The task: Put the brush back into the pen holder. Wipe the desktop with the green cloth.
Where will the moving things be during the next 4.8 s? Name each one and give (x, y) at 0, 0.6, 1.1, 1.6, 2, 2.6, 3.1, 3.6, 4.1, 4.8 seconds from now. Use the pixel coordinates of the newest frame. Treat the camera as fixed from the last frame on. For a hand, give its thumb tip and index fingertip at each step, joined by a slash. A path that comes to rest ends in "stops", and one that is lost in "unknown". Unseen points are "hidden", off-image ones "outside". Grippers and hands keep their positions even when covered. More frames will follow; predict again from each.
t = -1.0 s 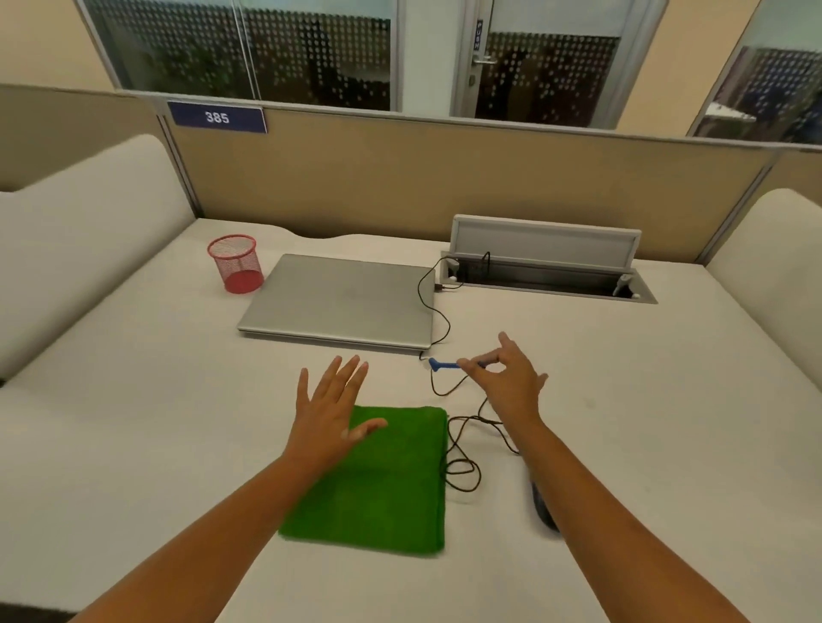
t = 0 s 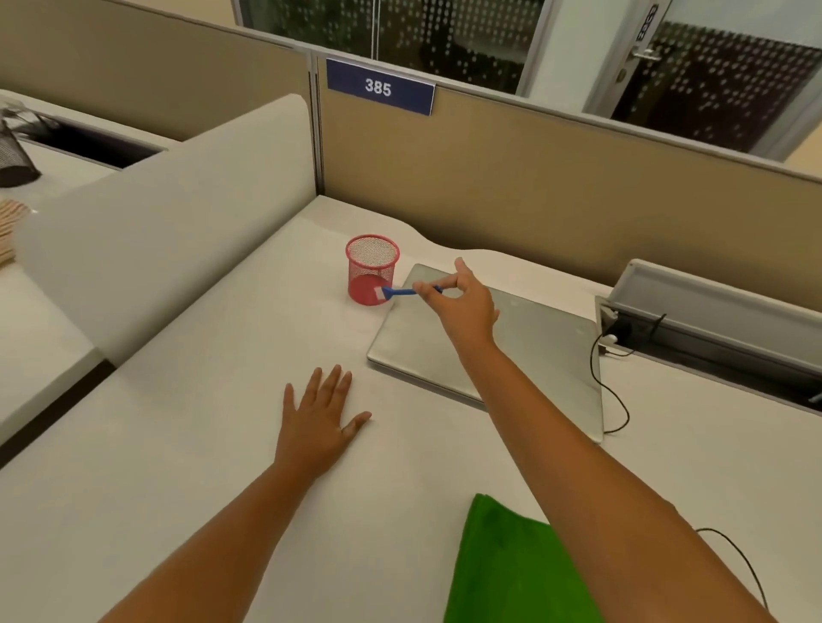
small blue brush: (406, 292) (389, 260) (375, 259) stops
green cloth: (529, 578) (529, 578) (529, 578) (529, 578) (519, 594) (582, 611) outside outside outside outside
left hand: (366, 411)/(346, 366) (365, 408)/(345, 377) (365, 414)/(345, 370) (463, 526)/(436, 499) (486, 622)/outside outside outside outside outside outside
right hand: (416, 279)/(427, 290) (381, 229)/(399, 236) (439, 336)/(461, 319) (536, 526)/(566, 495) outside/(600, 602) outside outside outside outside outside

